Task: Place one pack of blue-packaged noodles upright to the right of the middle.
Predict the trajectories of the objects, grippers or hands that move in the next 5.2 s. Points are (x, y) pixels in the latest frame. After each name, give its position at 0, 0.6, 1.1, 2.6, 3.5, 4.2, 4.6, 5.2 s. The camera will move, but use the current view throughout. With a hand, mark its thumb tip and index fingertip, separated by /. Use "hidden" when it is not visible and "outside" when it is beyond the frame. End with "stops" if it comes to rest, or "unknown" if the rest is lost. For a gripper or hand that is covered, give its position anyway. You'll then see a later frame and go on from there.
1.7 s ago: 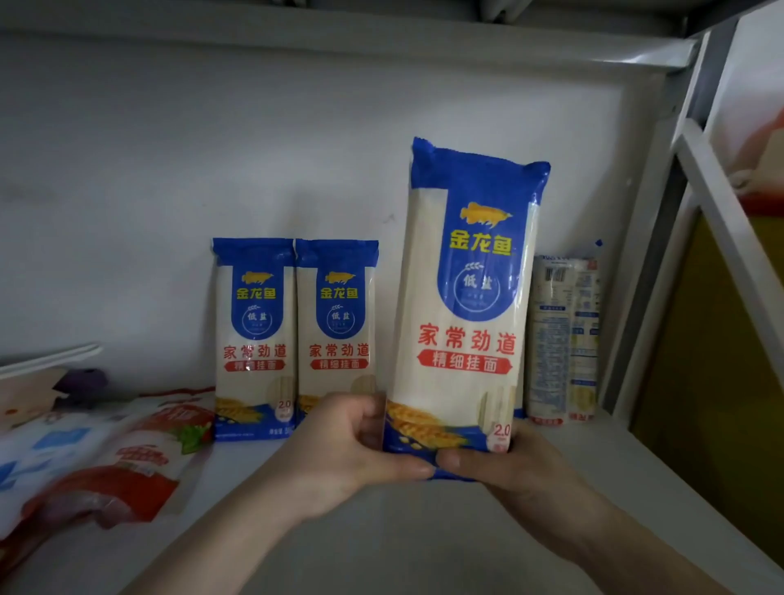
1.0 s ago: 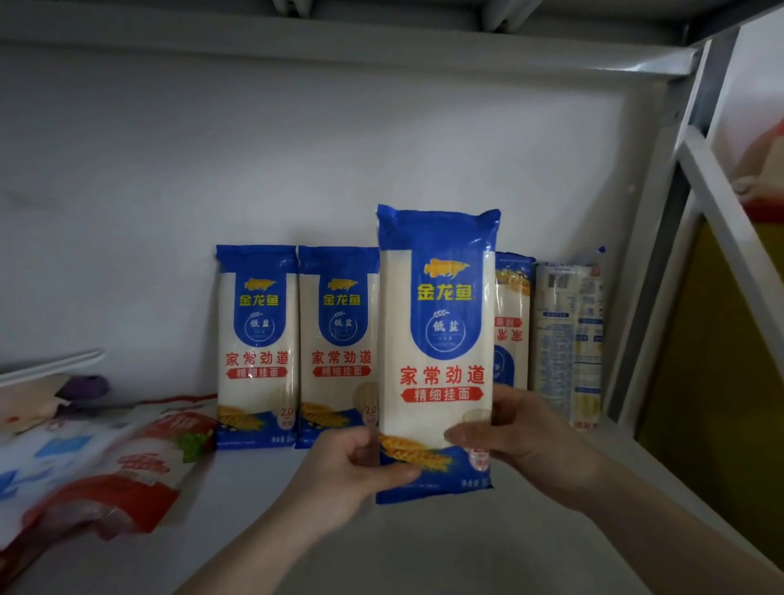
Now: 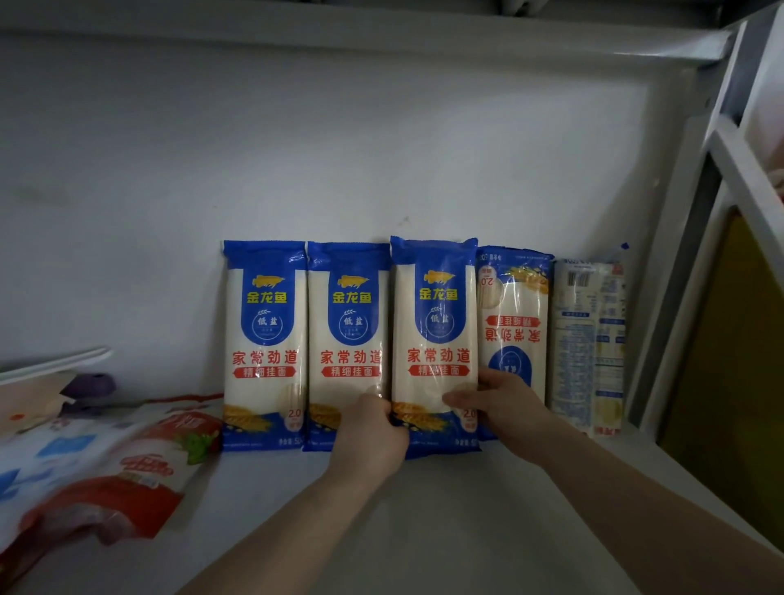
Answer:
left hand: (399, 425)/(403, 431) (398, 421)/(399, 436) (398, 397)/(398, 413) (394, 240)/(397, 234) (412, 423)/(409, 426) (393, 434)/(386, 442) (317, 483)/(326, 468) (258, 508)/(280, 487)
right hand: (443, 400)/(440, 378) (439, 410)/(449, 397) (458, 404)/(454, 394) (465, 248)/(472, 244) (476, 435)/(492, 448) (448, 439)/(458, 441) stops

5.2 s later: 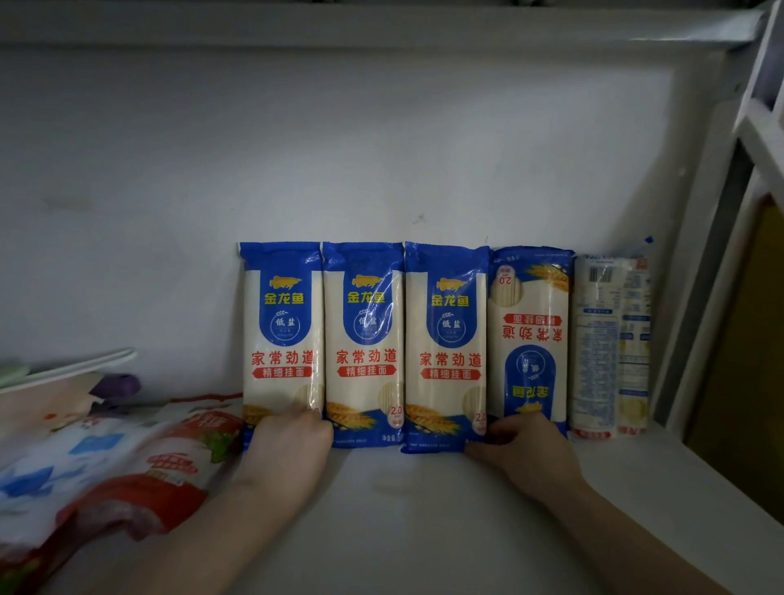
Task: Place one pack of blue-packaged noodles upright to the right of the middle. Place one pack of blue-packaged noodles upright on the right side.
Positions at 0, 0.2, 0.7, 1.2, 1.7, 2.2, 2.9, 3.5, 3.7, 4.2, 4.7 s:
blue and white noodle pack: (529, 341) (529, 341) (529, 341) (529, 341) (529, 341) (539, 341) (666, 352) (540, 304) (515, 295) (545, 338) (540, 409)
left hand: (279, 506)/(301, 486) (310, 431)/(323, 434) (391, 436)/(403, 425) (432, 439)/(431, 433) (535, 382)/(532, 374) (535, 370)/(509, 334) (578, 384)/(548, 422) (546, 300)/(487, 290) (509, 287)/(490, 262) (546, 295)/(531, 282) (529, 318)/(523, 296)
right hand: (465, 442)/(474, 437) (464, 440)/(474, 432) (468, 442)/(482, 442) (467, 437)/(481, 435) (550, 375)/(563, 366) (540, 351)/(548, 337) (633, 373)/(651, 336) (679, 338)/(610, 315) (649, 379)/(573, 349) (523, 456)/(513, 405) (520, 460)/(503, 409)

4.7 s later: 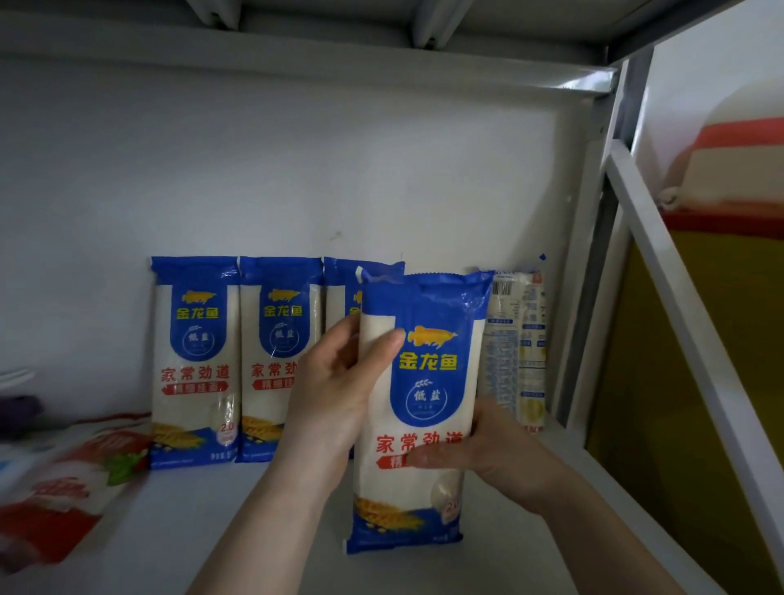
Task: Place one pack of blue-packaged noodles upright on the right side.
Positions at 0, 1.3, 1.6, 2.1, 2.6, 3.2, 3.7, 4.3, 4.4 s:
blue and white noodle pack: (416, 415) (414, 427) (408, 425) (363, 401) (439, 351) (379, 409) (363, 424) (375, 415) (382, 399)
left hand: (402, 333)/(400, 312) (352, 274)/(376, 289) (430, 360)/(424, 333) (360, 315)/(350, 302) (407, 428)/(409, 388) (346, 305)/(350, 298) (282, 273)/(302, 275) (255, 264)/(320, 262) (278, 262)/(341, 269)
right hand: (402, 462)/(396, 415) (478, 307)/(465, 313) (474, 314)/(440, 303) (405, 515)/(376, 476) (425, 469)/(417, 427) (410, 502)/(381, 465) (399, 514)/(369, 481) (413, 500)/(388, 466) (415, 490)/(392, 455)

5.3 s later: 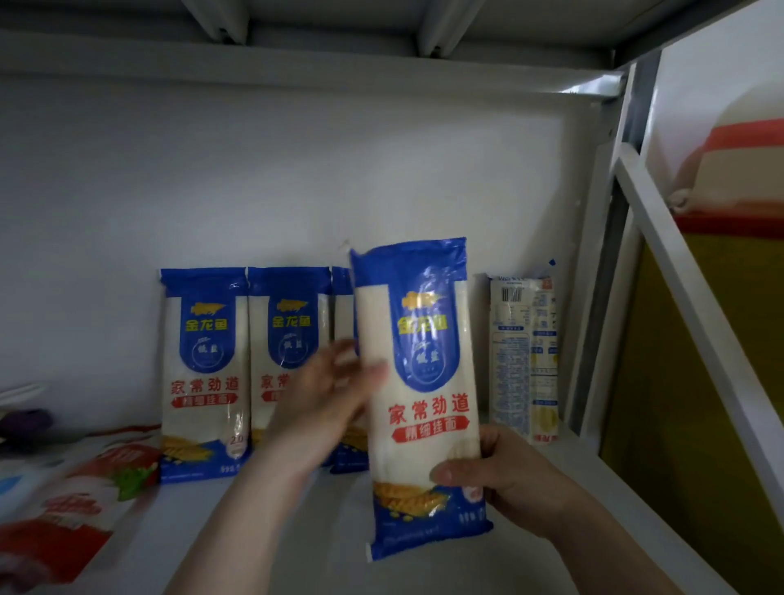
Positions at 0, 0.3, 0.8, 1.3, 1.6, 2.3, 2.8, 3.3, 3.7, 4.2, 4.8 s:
blue and white noodle pack: (344, 343) (344, 343) (344, 343) (344, 343) (344, 343) (372, 364) (368, 365) (359, 366) stops
blue and white noodle pack: (419, 396) (459, 371) (481, 366) (458, 361) (453, 361) stops
left hand: (397, 348)/(381, 343) (438, 429)/(435, 400) (462, 404)/(458, 386) (429, 380)/(437, 383) (422, 379)/(430, 386) (416, 421)/(433, 421) (411, 433)/(389, 402) (403, 426)/(389, 399) (372, 401)/(363, 376) (348, 381)/(338, 348) (350, 390)/(346, 360)
right hand: (429, 492)/(416, 457) (461, 458)/(456, 432) (500, 424)/(495, 400) (470, 409)/(468, 392) (466, 406)/(465, 392) (412, 396)/(425, 380) (397, 301)/(400, 314) (379, 278)/(390, 286) (383, 278)/(398, 281) (388, 265)/(384, 283) (394, 412)/(386, 390)

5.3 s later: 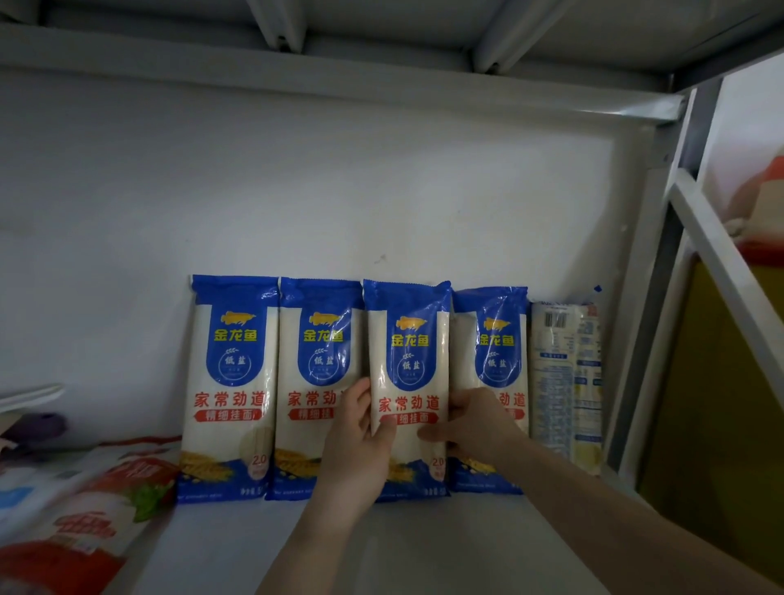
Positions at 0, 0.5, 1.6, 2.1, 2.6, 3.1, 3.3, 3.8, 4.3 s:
left hand: (393, 413)/(378, 375) (394, 409)/(379, 366) (394, 300)/(392, 298) (386, 281)/(383, 280) (344, 284)/(345, 272) (373, 487)/(369, 496) (377, 482)/(372, 494) (425, 469)/(418, 476) (486, 337)/(468, 338)
right hand: (418, 436)/(421, 417) (416, 431)/(422, 415) (431, 304)/(431, 298) (442, 282)/(437, 295) (439, 342)/(435, 332) (434, 483)/(447, 477) (433, 487)/(442, 471) (500, 459)/(515, 452) (502, 476)/(510, 443)

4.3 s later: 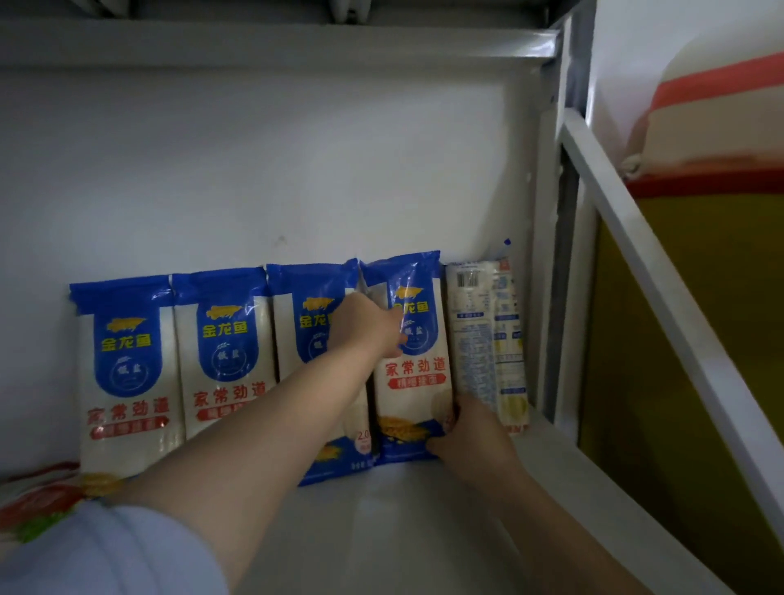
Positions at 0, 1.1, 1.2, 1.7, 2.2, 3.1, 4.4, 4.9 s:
left hand: (399, 306)/(386, 309) (349, 248)/(353, 235) (352, 244)/(358, 232) (370, 261)/(358, 262) (377, 271)/(371, 274) (357, 249)/(365, 250) (327, 248)/(330, 247) (348, 247)/(355, 241)
right hand: (431, 440)/(440, 408) (449, 419)/(441, 414) (449, 431)/(441, 420) (450, 430)/(441, 424) (444, 440)/(441, 422) (434, 444)/(440, 420) stops

